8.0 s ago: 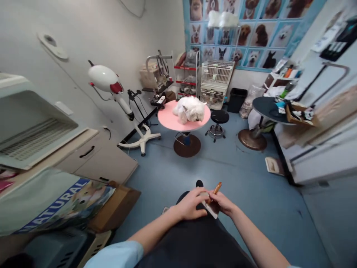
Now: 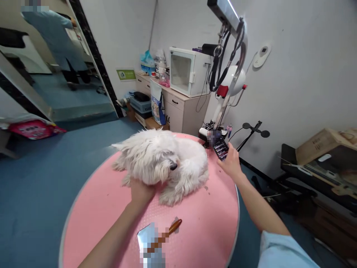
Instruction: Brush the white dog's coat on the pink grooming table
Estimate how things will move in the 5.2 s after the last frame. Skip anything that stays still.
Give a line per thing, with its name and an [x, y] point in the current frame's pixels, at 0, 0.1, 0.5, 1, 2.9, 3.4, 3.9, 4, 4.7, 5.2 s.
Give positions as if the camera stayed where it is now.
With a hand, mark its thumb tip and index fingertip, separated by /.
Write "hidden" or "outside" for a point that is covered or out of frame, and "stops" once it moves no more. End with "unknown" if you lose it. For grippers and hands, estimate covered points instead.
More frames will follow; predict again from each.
black smartphone: [220, 146] [221, 155] [202, 211] [226, 263] hidden hidden hidden hidden hidden hidden
slicker brush with wooden handle: [156, 243] [156, 243] [156, 243] [156, 243] hidden [163, 261] [203, 236] [208, 238] [219, 242] [210, 202]
fluffy white dog: [165, 162] [165, 162] [165, 162] [165, 162] [165, 162] [165, 162] [165, 186] [165, 192] outside [139, 257]
left hand: [160, 179]/[154, 171] [162, 185]/[158, 179] [200, 210]/[201, 201] [220, 250]/[222, 249] unknown
right hand: [219, 158]/[228, 143] [219, 167]/[230, 150] [202, 232]/[218, 213] outside unknown

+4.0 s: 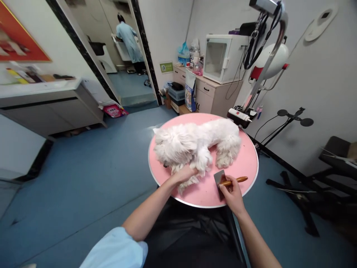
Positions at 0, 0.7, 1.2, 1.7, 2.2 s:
slicker brush with wooden handle: [225, 183] [234, 175] [230, 151] [227, 161] [221, 169]
fluffy white dog: [198, 145] [182, 173] [184, 167] [183, 157] [188, 151]
left hand: [202, 170]/[205, 162] [177, 226]/[182, 214] [179, 217]/[184, 205] [185, 208]/[186, 195] [190, 207]/[190, 197]
right hand: [218, 185]/[222, 179] [214, 192]/[216, 195] [211, 173]/[213, 175] [215, 178]/[216, 183] [208, 183]/[211, 185]

